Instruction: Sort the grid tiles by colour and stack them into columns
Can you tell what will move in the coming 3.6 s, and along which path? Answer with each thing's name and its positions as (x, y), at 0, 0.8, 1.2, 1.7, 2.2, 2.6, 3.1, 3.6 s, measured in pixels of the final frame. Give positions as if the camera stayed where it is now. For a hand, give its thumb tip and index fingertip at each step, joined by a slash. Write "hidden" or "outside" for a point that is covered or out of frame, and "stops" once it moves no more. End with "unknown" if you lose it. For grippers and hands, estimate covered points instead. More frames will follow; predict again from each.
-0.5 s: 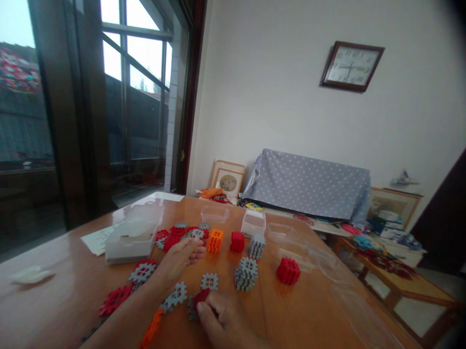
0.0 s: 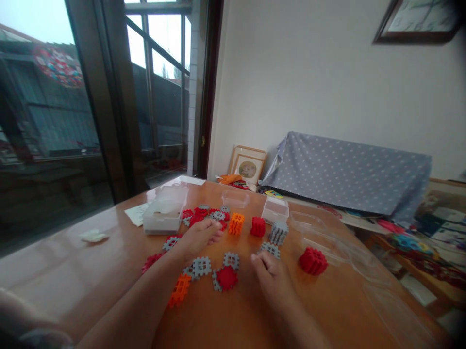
red grid tile: (227, 278) (227, 279) (225, 279) (227, 288) (240, 259) (242, 252) (242, 251) (258, 226)
left hand: (221, 224)/(221, 231) (234, 263)/(236, 265) (236, 263)/(236, 264) (234, 268)/(238, 270) (235, 237)/(237, 257) (239, 249)/(237, 251) (238, 248)/(237, 251) (233, 233)/(235, 241)
right hand: (254, 255)/(259, 271) (234, 293)/(229, 276) (233, 290)/(231, 286) (235, 304)/(234, 290) (251, 254)/(247, 270) (252, 252)/(246, 253) (245, 261)/(249, 238) (257, 235)/(261, 222)

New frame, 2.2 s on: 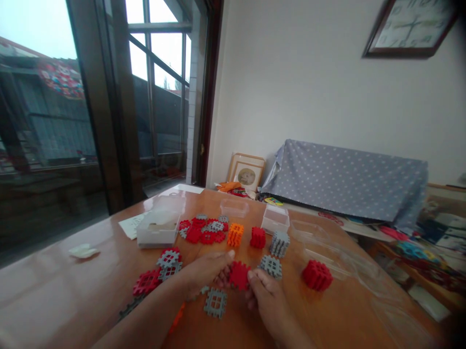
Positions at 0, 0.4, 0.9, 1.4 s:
red grid tile: (240, 275) (242, 268) (242, 266) (258, 238)
left hand: (234, 253)/(236, 275) (238, 266)/(236, 268) (237, 264)/(237, 267) (232, 248)/(234, 256)
right hand: (251, 272)/(247, 290) (252, 269)/(246, 270) (245, 279)/(249, 253) (257, 249)/(261, 235)

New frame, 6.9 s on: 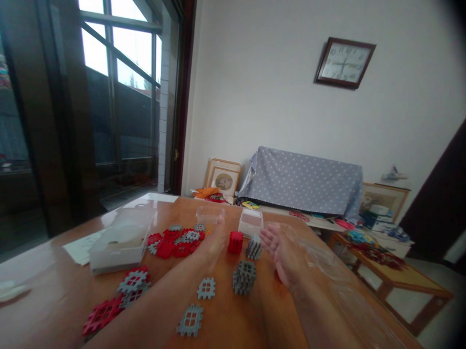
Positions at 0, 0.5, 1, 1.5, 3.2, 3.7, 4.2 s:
right hand: (275, 227)/(265, 228) (276, 266)/(267, 271) unknown

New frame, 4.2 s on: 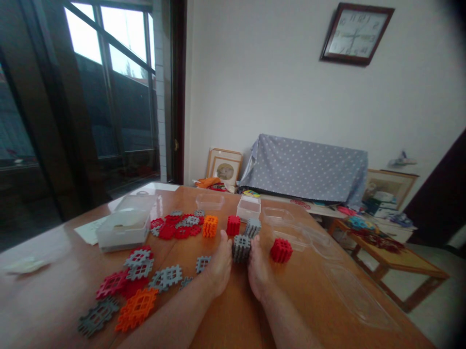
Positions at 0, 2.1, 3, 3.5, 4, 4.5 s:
right hand: (257, 239)/(246, 236) (256, 250)/(253, 236) (211, 277)/(218, 292) (210, 266)/(211, 278) (204, 279)/(204, 289) (205, 277)/(204, 286)

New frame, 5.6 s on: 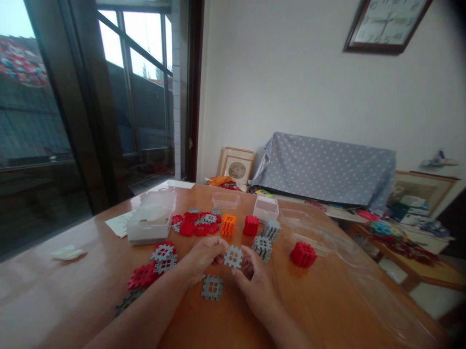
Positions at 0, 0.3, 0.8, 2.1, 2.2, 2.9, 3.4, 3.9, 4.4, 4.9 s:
grey grid tile: (233, 257) (235, 258) (264, 239) stops
grey grid tile: (212, 287) (212, 287) (212, 287) (212, 287) (212, 287) (212, 287) (216, 281) (227, 267) (232, 253) (239, 256)
left hand: (227, 247)/(227, 253) (229, 245)/(228, 253) (229, 241)/(228, 250) (231, 243)/(226, 254) (232, 247)/(226, 256) (220, 289)/(225, 269) (214, 293)/(218, 277) (230, 254)/(227, 255) (229, 239)/(233, 252) (232, 247)/(231, 243)
right hand: (237, 271)/(241, 249) (239, 272)/(241, 253) (269, 245)/(270, 235) (271, 250)/(271, 236) (270, 249)/(270, 237) (258, 263)/(258, 269) (240, 288)/(239, 290) (238, 270)/(236, 271) (243, 257)/(242, 263) (249, 257)/(245, 244)

